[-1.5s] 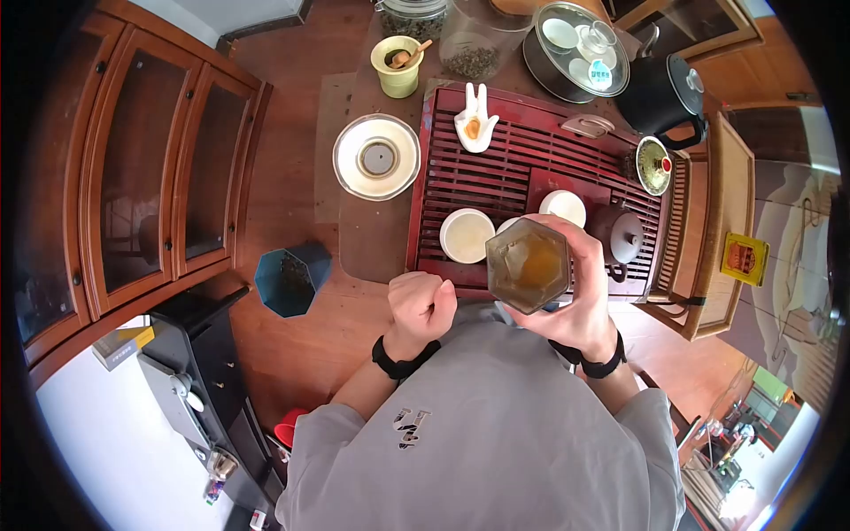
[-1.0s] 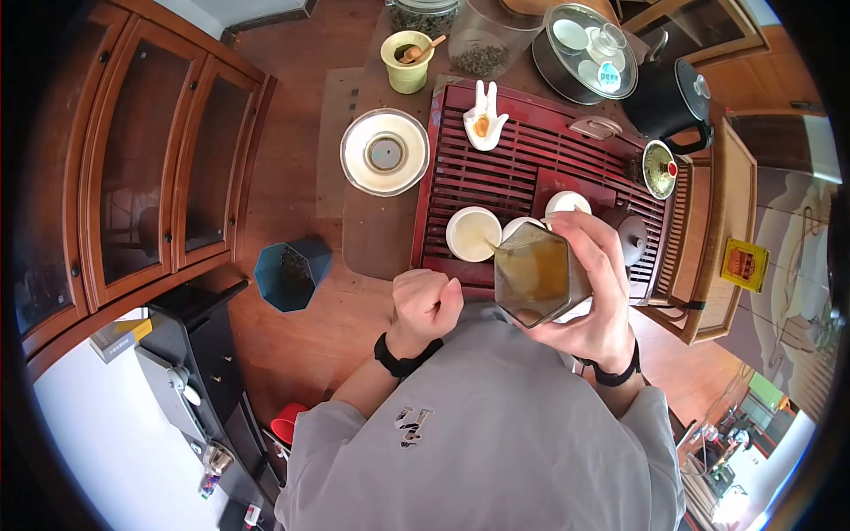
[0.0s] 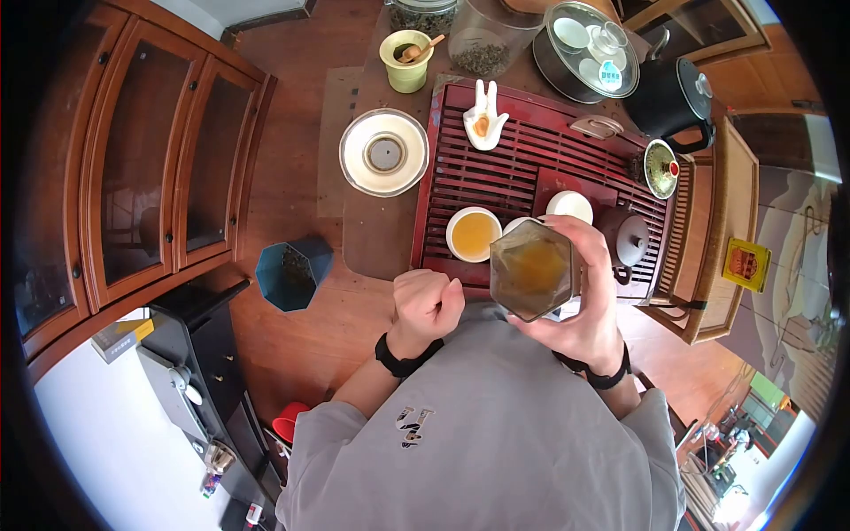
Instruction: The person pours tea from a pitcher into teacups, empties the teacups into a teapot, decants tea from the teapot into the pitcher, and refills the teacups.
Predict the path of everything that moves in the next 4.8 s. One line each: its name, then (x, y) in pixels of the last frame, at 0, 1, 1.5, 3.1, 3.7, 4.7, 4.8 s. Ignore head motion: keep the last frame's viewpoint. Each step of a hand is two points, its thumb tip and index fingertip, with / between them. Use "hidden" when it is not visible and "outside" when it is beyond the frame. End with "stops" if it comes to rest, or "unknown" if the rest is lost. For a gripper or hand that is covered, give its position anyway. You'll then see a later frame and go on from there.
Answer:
hexagonal glass pitcher: (534, 271) (589, 283) (602, 293) (631, 251) (616, 233) (544, 138) (546, 139)
right hand: (518, 309)/(560, 223) (570, 318)/(615, 242) (581, 327)/(629, 249) (615, 285)/(652, 206) (606, 266)/(624, 190) (518, 171)/(572, 122) (523, 180)/(587, 119)

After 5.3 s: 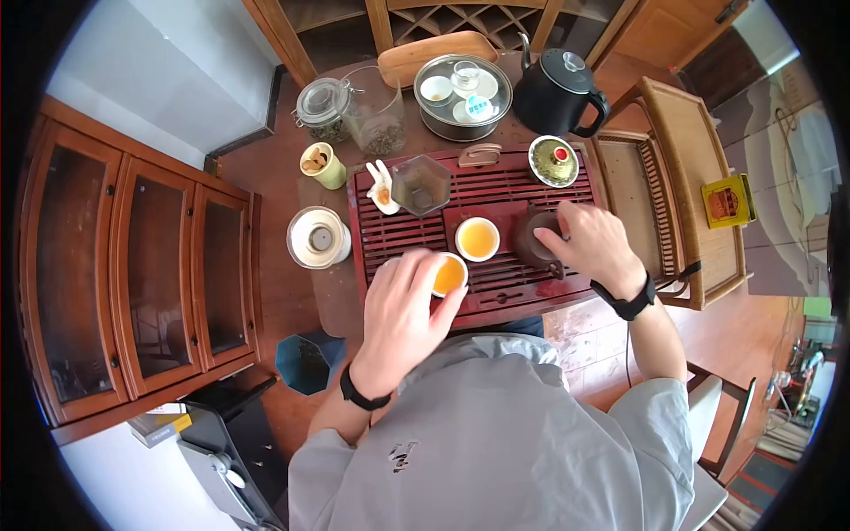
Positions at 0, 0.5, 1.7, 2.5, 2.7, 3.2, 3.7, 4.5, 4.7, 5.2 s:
white teacup: (477, 239) (477, 239) (508, 233) (555, 234) (546, 233) (523, 232) (499, 231) (508, 229) stops
left hand: (455, 290)/(442, 263) (489, 265)/(472, 213) (512, 257)/(500, 209) (529, 253)/(553, 207) (538, 249)/(571, 216) (539, 258)/(572, 228) (480, 251)/(472, 205) (477, 269)/(450, 216) (453, 297)/(442, 243) (457, 301)/(454, 250)
right hand: (545, 230)/(567, 225) (536, 235)/(550, 234) (591, 247)/(597, 261) (556, 297)/(569, 307) (556, 301)/(570, 310) unknown

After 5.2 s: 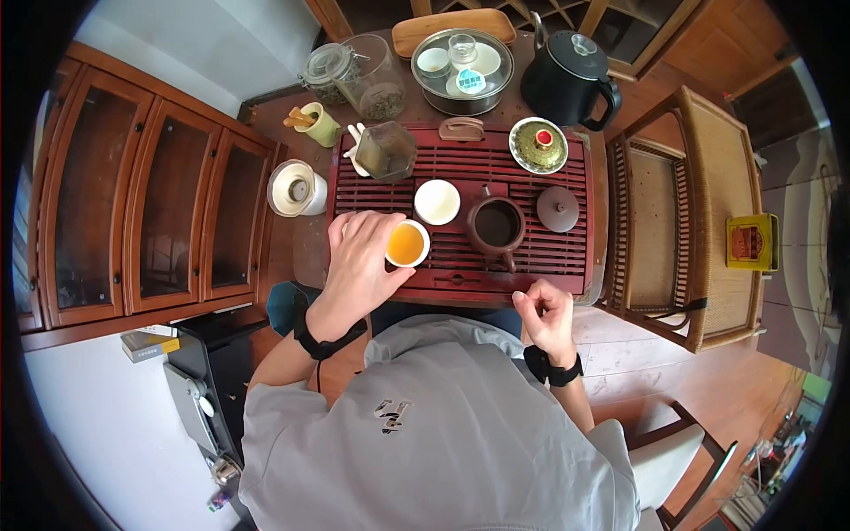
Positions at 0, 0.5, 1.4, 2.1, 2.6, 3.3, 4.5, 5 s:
white teacup: (355, 238) (355, 238) (355, 238) (355, 238) hidden hidden (357, 240) (425, 236)
white teacup: (406, 243) (461, 225) hidden (421, 216) (401, 214) (391, 210) stops
left hand: (405, 271)/(405, 218) (462, 256)/(462, 193) (492, 252)/(535, 226) (430, 243)/(419, 186) (410, 237)/(395, 189) (400, 231)/(382, 187) (371, 256)/(346, 219) (439, 262)/(420, 207)

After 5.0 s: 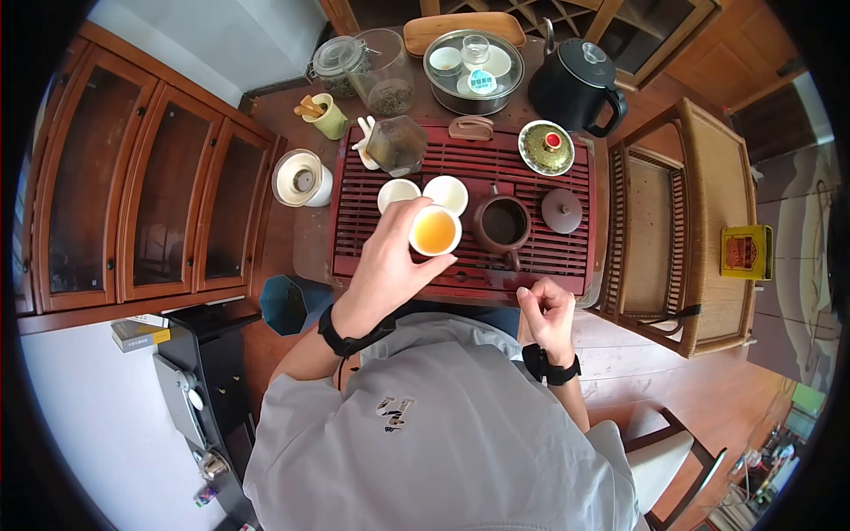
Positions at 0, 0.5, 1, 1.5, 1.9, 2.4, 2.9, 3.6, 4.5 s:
white teacup: (434, 231) (499, 220) (462, 215) (424, 211) (394, 208) (355, 208) stops
brown clay teapot lid: (562, 210) (562, 210) (562, 210) (562, 210) (562, 210) (562, 210) (561, 211) (513, 214) (509, 226)
left hand: (446, 258)/(431, 201) (492, 246)/(509, 192) (506, 232)/(538, 200) (504, 230)/(529, 202) (408, 231)/(387, 178) (363, 227)/(339, 187) (368, 227)/(344, 184) (375, 249)/(366, 207) (470, 279)/(499, 228)
right hand: (519, 289)/(531, 308) (519, 289)/(530, 307) (519, 289)/(530, 306) (519, 288)/(530, 306) (521, 287)/(532, 306) (564, 265)/(572, 281) (561, 208)/(585, 220) (515, 210)/(533, 220) (502, 263)/(518, 260)

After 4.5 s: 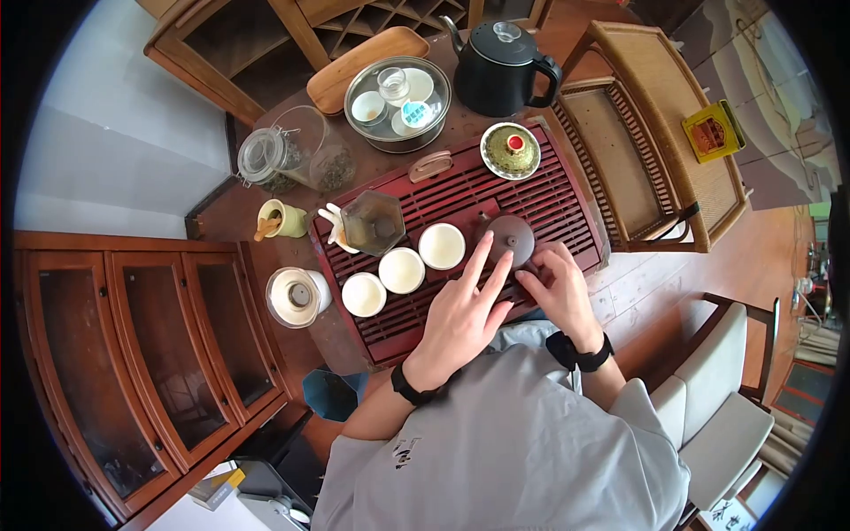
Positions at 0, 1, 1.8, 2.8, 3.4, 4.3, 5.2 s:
brown clay teapot: (506, 243) (459, 217) (412, 204) (382, 199) (360, 195) (335, 199) (333, 207)
brown clay teapot lid: (510, 240) (456, 213) (392, 200) (352, 212) hidden hidden hidden
left hand: (502, 309)/(508, 255) (486, 305)/(452, 233) (431, 303)/(371, 219) (266, 287)/(341, 213) (238, 287)/(321, 210) (226, 280)/(305, 211) (234, 283)/(307, 220)
right hand: (521, 278)/(532, 266) (494, 233)/(487, 237) (407, 206)/(396, 175) (337, 185)/(361, 163) (309, 186)/(339, 164) (289, 185)/(287, 174) unknown

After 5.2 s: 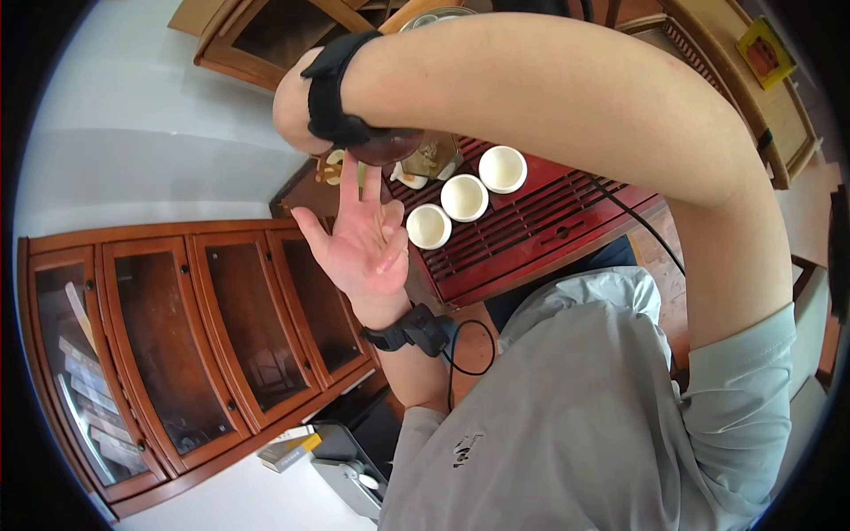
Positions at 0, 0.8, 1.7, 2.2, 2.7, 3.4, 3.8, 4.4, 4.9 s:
brown clay teapot: (385, 138) (391, 134) (410, 124) (403, 129) (397, 135) (405, 132) (475, 123) (581, 151) (575, 148)
brown clay teapot lid: hidden hidden hidden hidden hidden hidden (467, 116) (581, 138) (574, 137)
left hand: (288, 207)/(354, 144) (303, 212)/(365, 148) (314, 215)/(378, 143) (323, 215)/(380, 146) (325, 220)/(377, 152) (353, 194)/(377, 147) (510, 202)/(455, 130) (514, 260)/(512, 245) (459, 263)/(454, 258)

